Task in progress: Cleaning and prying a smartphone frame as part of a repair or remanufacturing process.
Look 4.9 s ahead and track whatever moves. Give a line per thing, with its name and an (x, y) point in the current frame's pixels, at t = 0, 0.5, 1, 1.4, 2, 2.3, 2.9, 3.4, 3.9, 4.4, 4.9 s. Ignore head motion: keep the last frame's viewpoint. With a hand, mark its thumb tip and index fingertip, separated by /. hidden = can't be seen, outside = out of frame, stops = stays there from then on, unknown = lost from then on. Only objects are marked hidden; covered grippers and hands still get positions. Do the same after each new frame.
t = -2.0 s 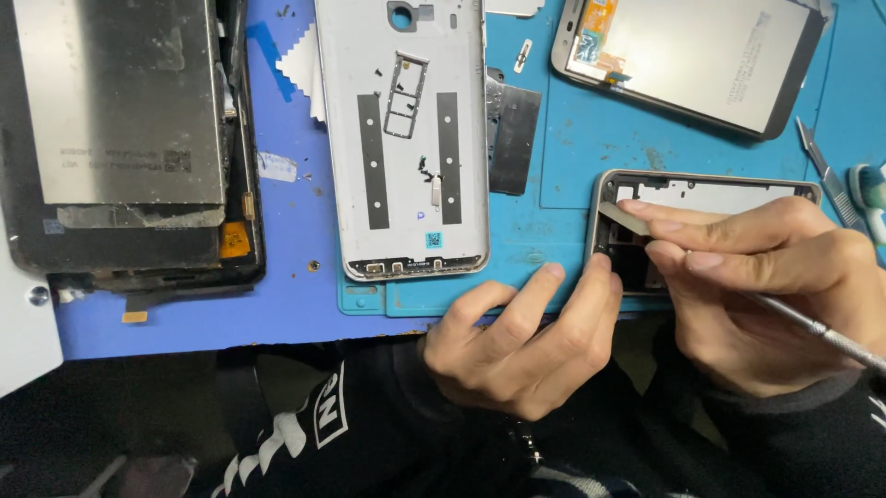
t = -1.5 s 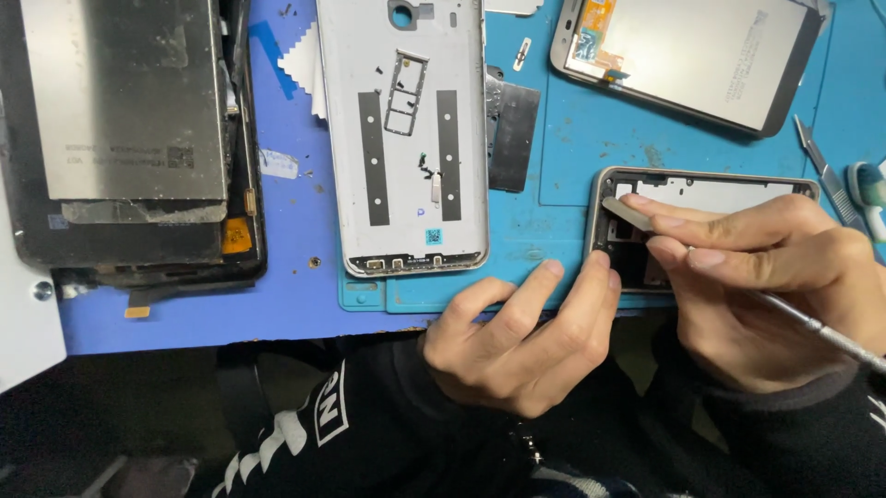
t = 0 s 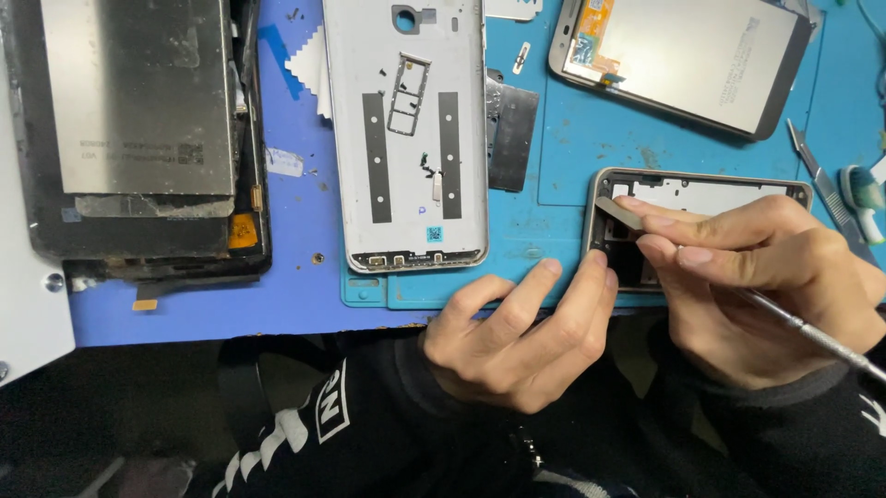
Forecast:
double-ended metal pry tool: (784, 317) (787, 318) (783, 322) (793, 309) (787, 322) (789, 321) (827, 208) (818, 221) (820, 228) stops
right hand: (651, 234)/(702, 248) (658, 241)/(705, 260) (649, 229)/(699, 247) (655, 227)/(713, 246) (646, 225)/(706, 247) (648, 225)/(709, 241) (699, 179)/(748, 190) (689, 182)/(744, 203) (679, 190)/(750, 212) stops

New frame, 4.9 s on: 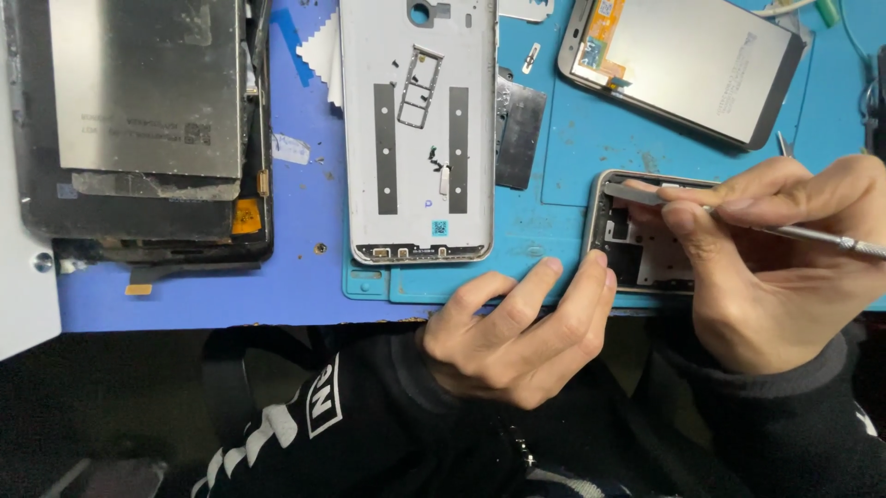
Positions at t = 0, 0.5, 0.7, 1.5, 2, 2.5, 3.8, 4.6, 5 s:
double-ended metal pry tool: (817, 235) (817, 238) (814, 238) (810, 272) (790, 301) (735, 327) (757, 312) (764, 318) (757, 327)
left hand: (582, 293)/(603, 275) (590, 294)/(606, 276) (587, 293)/(606, 276) (587, 297)/(608, 277) (589, 293)/(609, 275) (601, 294)/(610, 275) (588, 294)/(607, 273) stops
right hand: (685, 201)/(759, 215) (685, 200)/(763, 216) (681, 202)/(754, 218) (683, 207)/(758, 221) (672, 218)/(744, 237) (637, 229)/(690, 263) (642, 219)/(707, 244) (651, 230)/(712, 254) (643, 235)/(700, 260)

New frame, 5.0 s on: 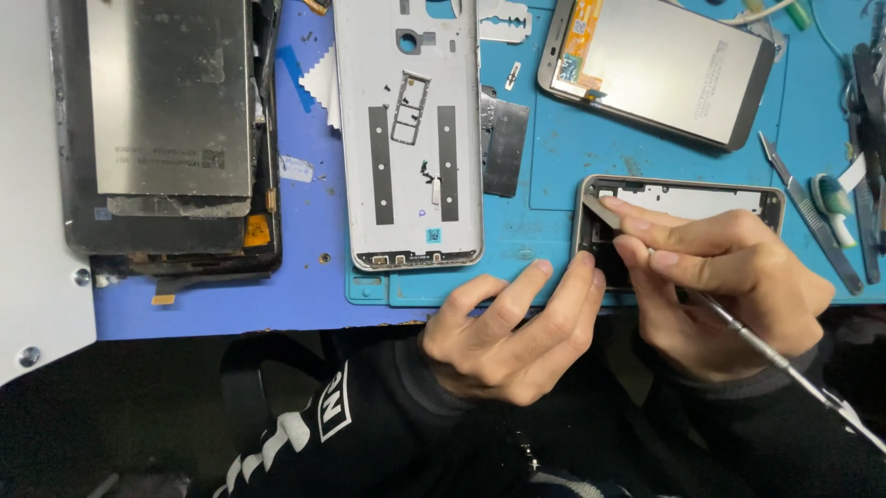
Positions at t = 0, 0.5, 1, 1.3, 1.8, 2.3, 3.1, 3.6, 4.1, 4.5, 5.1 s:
double-ended metal pry tool: (727, 318) (733, 317) (717, 319) (720, 319) (732, 321) (719, 313) (727, 330) (740, 325) (755, 317) (759, 319) (748, 304)
left hand: (567, 297)/(589, 278) (568, 296)/(590, 277) (571, 292)/(588, 276) (569, 295)/(588, 278) (568, 294)/(591, 275) (569, 296)/(592, 275) (592, 299)/(611, 276) (603, 306)/(619, 286) (603, 294)/(626, 275) (581, 295)/(606, 277) (572, 291)/(595, 272)
right hand: (619, 237)/(670, 258) (622, 224)/(680, 249) (616, 226)/(668, 252) (620, 230)/(670, 252) (622, 228)/(674, 253) (622, 216)/(667, 249) (632, 228)/(683, 255) (643, 228)/(697, 258) (651, 217)/(700, 248) (638, 219)/(695, 253) (631, 216)/(689, 241)

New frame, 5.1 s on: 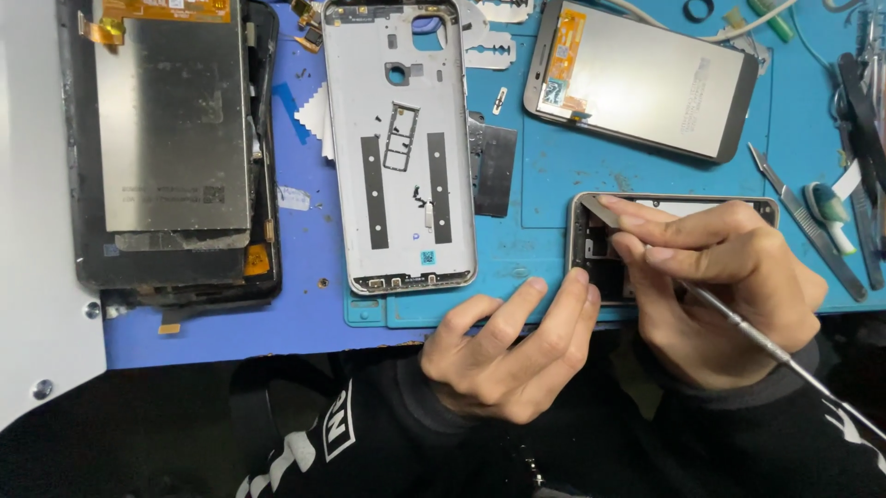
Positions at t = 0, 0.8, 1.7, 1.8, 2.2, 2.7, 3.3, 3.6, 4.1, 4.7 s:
double-ended metal pry tool: (732, 318) (731, 311) (704, 333) (677, 344) (717, 336) (705, 338) (697, 336) (735, 322) (754, 245) (740, 254)
left hand: (562, 311)/(583, 292) (557, 313)/(579, 294) (559, 316)/(580, 296) (558, 318)/(580, 298) (558, 319)/(580, 300) (558, 318)/(576, 302) (556, 318)/(576, 299) (552, 316)/(575, 298) (543, 305)/(559, 293) (536, 304)/(550, 291)
right hand: (615, 236)/(670, 258) (613, 231)/(672, 250) (601, 240)/(653, 265) (594, 244)/(635, 268) (601, 246)/(660, 271) (596, 246)/(647, 274) (602, 237)/(649, 267) (613, 236)/(668, 248) (643, 209)/(694, 219) (637, 212)/(694, 228)

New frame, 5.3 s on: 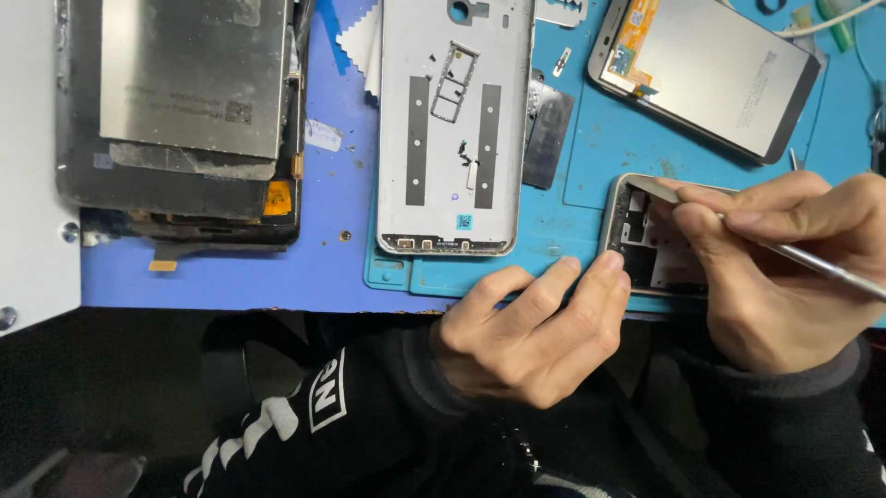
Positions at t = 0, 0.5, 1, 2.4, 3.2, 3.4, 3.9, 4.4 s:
double-ended metal pry tool: (817, 263) (808, 259) (807, 263) (794, 308) outside (881, 313) (829, 262) (785, 187)
small green and white toothbrush: (868, 233) (868, 233) (868, 233) (868, 233) (868, 233) (868, 233) (868, 233) (867, 213)
left hand: (605, 286)/(615, 276) (606, 287)/(615, 275) (603, 284)/(611, 274) (592, 292)/(615, 276) (614, 302)/(640, 287) (630, 302)/(654, 289) (645, 333)/(674, 314) (672, 380)/(713, 354)
right hand: (696, 199)/(769, 225) (695, 196)/(763, 219) (686, 201)/(760, 229) (669, 201)/(732, 230) (879, 286)/(855, 287) (840, 337)/(828, 326) (864, 313)/(884, 284) (851, 227)/outside

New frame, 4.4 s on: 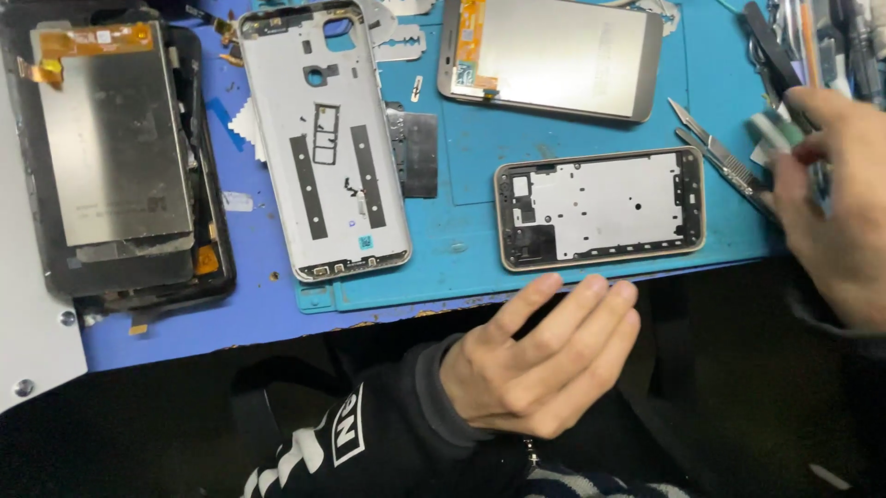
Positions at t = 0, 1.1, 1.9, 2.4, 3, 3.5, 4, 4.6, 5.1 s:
double-ended metal pry tool: (741, 185) (741, 185) (741, 185) (741, 185) (741, 185) (741, 185) (764, 201) (835, 179) (881, 247)
small green and white toothbrush: (784, 144) (525, 182) (710, 174) (703, 166) (834, 138) (843, 157) (806, 172) stops
smartphone frame with silver inner plate: (601, 210) (601, 210) (601, 210) (601, 210) (601, 210) (601, 210) (601, 210) (604, 223) (601, 266)
left hand: (599, 340)/(625, 308) (602, 319)/(608, 284) (603, 306)/(618, 273) (605, 305)/(621, 273) (647, 313)/(609, 214) (783, 492)/(882, 456) (660, 262)/(661, 157) (659, 273)/(642, 202) (644, 281)/(628, 247)
right hand: (771, 160)/(789, 106) (570, 193)/(554, 171) (683, 190)/(680, 175) (726, 169)/(718, 151) (850, 165)/(862, 144) (847, 188)/(858, 163) (790, 229)/(810, 196) (813, 216)/(830, 188) (778, 228)/(818, 223)

